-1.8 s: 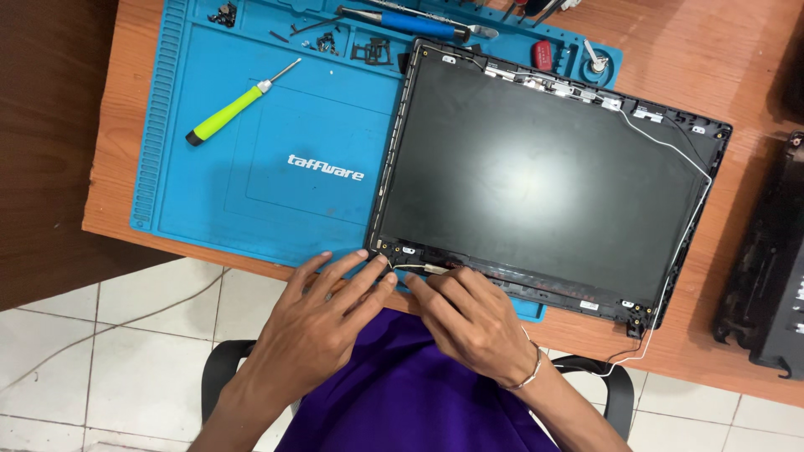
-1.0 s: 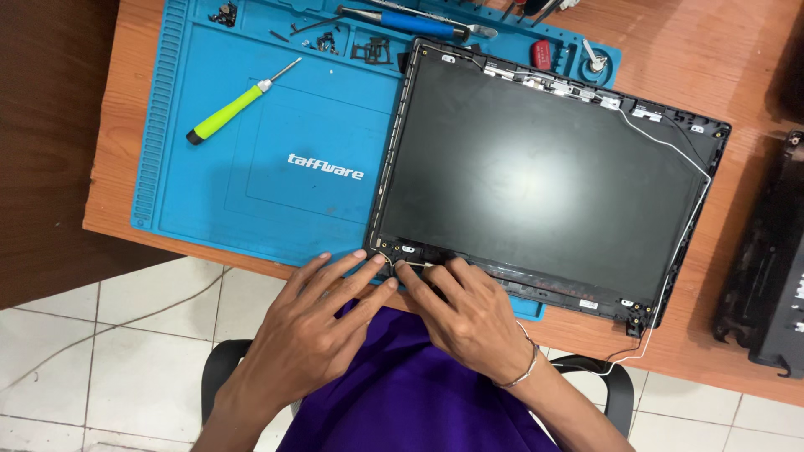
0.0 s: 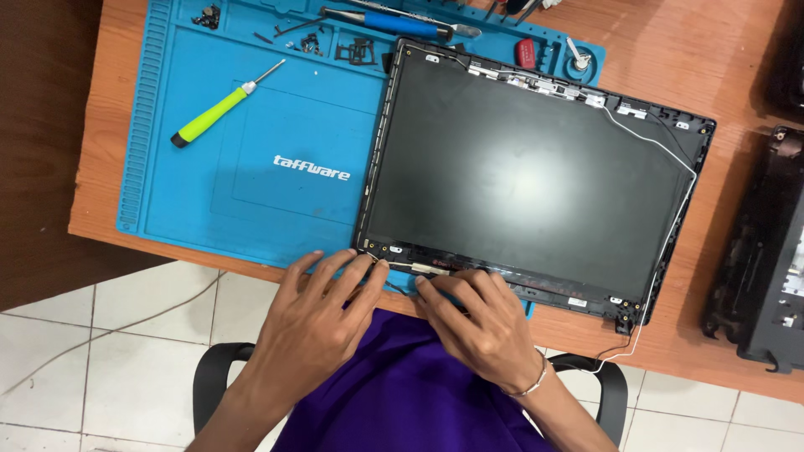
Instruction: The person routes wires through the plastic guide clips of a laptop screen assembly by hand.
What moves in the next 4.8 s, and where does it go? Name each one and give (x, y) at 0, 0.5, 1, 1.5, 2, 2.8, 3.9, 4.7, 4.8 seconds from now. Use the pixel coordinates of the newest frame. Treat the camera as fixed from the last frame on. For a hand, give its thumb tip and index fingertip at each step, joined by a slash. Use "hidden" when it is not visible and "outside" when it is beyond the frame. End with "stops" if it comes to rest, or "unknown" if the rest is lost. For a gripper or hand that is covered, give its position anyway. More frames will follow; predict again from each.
right hand: (418, 303)/(422, 279) (412, 298)/(407, 270) (410, 300)/(406, 272) (413, 297)/(408, 269) (413, 297)/(403, 269) (416, 291)/(409, 265) (439, 294)/(429, 274) (417, 302)/(404, 272) (415, 302)/(403, 271)

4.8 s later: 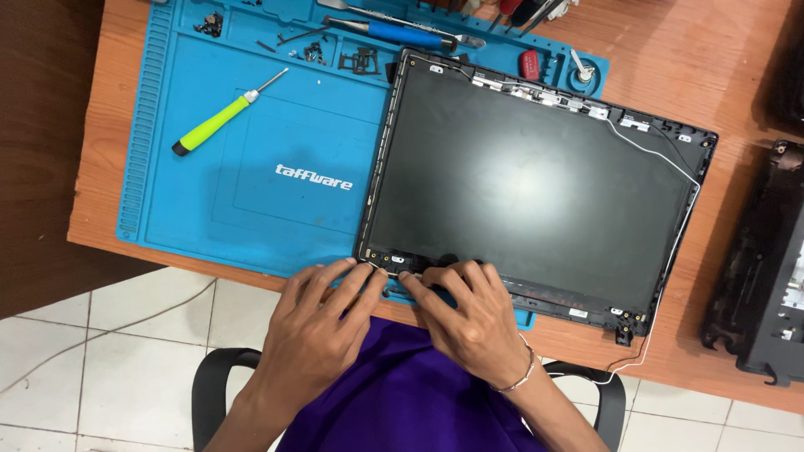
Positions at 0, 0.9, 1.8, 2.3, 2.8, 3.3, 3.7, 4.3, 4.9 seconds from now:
left hand: (366, 315)/(378, 274) (357, 309)/(365, 273) (363, 310)/(373, 278) (356, 315)/(372, 283) (352, 306)/(376, 278) (345, 305)/(369, 276) (360, 307)/(377, 283) (375, 315)/(386, 296) (372, 315)/(372, 301)
right hand: (416, 304)/(404, 273) (412, 299)/(392, 268) (399, 310)/(398, 296) (406, 308)/(409, 295) (415, 304)/(412, 288) (403, 305)/(395, 289) (412, 306)/(400, 285) (418, 310)/(410, 290) (414, 312)/(409, 295)

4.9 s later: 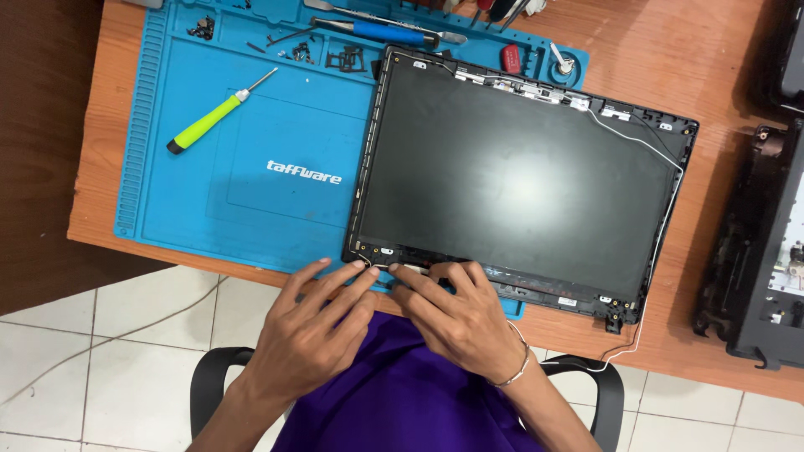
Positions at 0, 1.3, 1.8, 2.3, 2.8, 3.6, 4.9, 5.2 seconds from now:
laptop screen assembly: (520, 183) (520, 183) (511, 195) (500, 205) (492, 204) (500, 205) stops
left hand: (365, 312)/(366, 298) (397, 302)/(401, 285) (355, 219)/(339, 181) (348, 183)/(330, 149) (339, 170)/(331, 148) (498, 175)/(495, 121) (506, 167)/(526, 121) (505, 169)/(529, 121)
right hand: (407, 308)/(402, 291) (510, 314)/(516, 291) (661, 254)/(685, 225) (644, 244)/(657, 216) (636, 237)/(650, 215) (569, 150)/(580, 133) (582, 157)/(586, 144) (582, 160)/(585, 148)

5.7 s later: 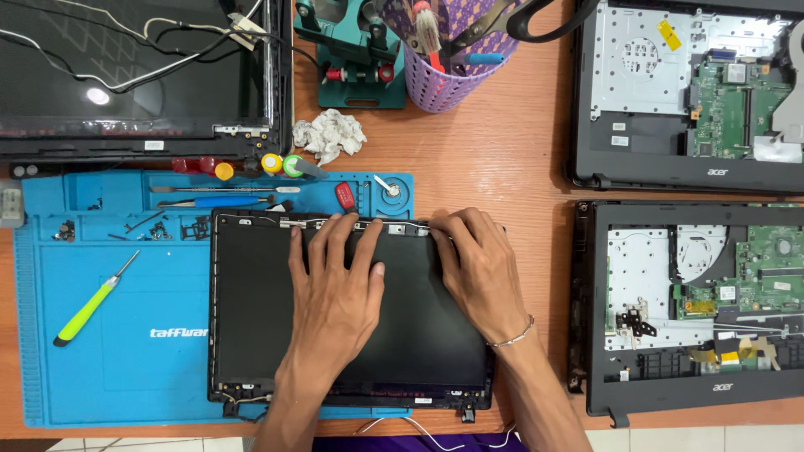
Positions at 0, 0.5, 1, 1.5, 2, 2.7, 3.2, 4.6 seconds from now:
white antenna wire: (495, 314) (494, 313) (494, 314) (497, 316) (505, 328) (509, 325) stops
left hand: (381, 267)/(376, 224) (381, 269)/(389, 226) (401, 275)/(392, 226) (402, 271)/(407, 228) (405, 272)/(409, 230) (413, 274)/(421, 233) (425, 275)/(428, 229) (432, 277)/(434, 230)
right hand: (436, 234)/(437, 224) (433, 240)/(433, 232) (428, 248)/(428, 238) (429, 254)/(428, 245) (443, 244)/(445, 233) (463, 239)/(467, 226) (464, 249)/(467, 240) (468, 235)/(475, 230)

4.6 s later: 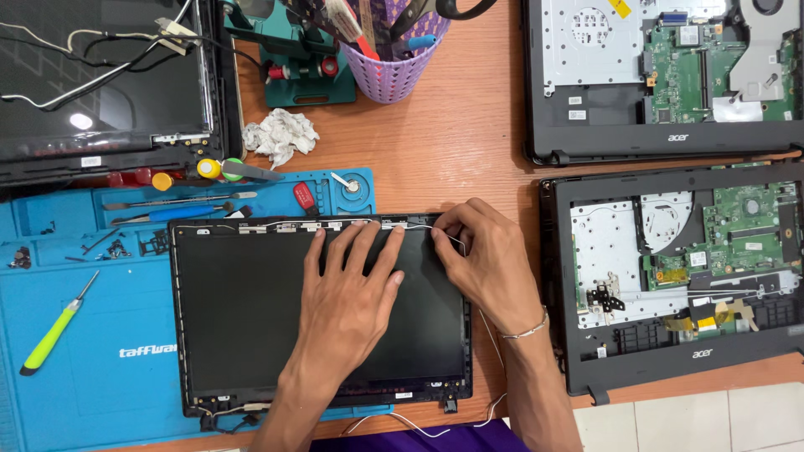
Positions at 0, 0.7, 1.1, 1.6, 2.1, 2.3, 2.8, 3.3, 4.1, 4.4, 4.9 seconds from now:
white antenna wire: (482, 316) (485, 319) (477, 316) (488, 319) (482, 317) (481, 318) (485, 319) (481, 320) (441, 318) (448, 315) (460, 311)
right hand: (434, 232)/(441, 226) (433, 234)/(439, 225) (444, 244)/(450, 237) (446, 227)/(457, 224) (441, 235)/(454, 228) (444, 226)/(459, 231) (435, 219)/(451, 224) (429, 214)/(446, 221) (423, 255)/(432, 252) (433, 252)/(447, 250) (435, 223)/(450, 226)

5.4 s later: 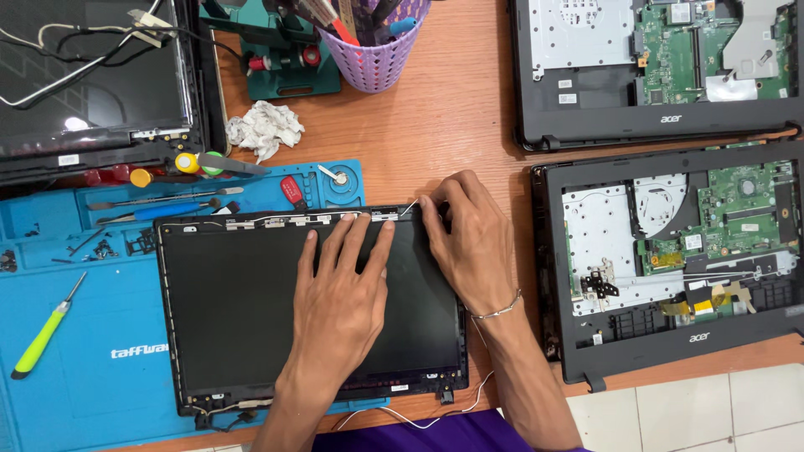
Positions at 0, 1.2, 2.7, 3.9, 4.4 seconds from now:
white antenna wire: (470, 311) (479, 303) (454, 301) (464, 304) (463, 305)
left hand: (380, 276)/(389, 227) (395, 265)/(403, 217) stops
right hand: (422, 199)/(437, 203) (438, 193)/(455, 197) (430, 229)/(439, 214) (428, 215)/(435, 208) (426, 225)/(428, 205)

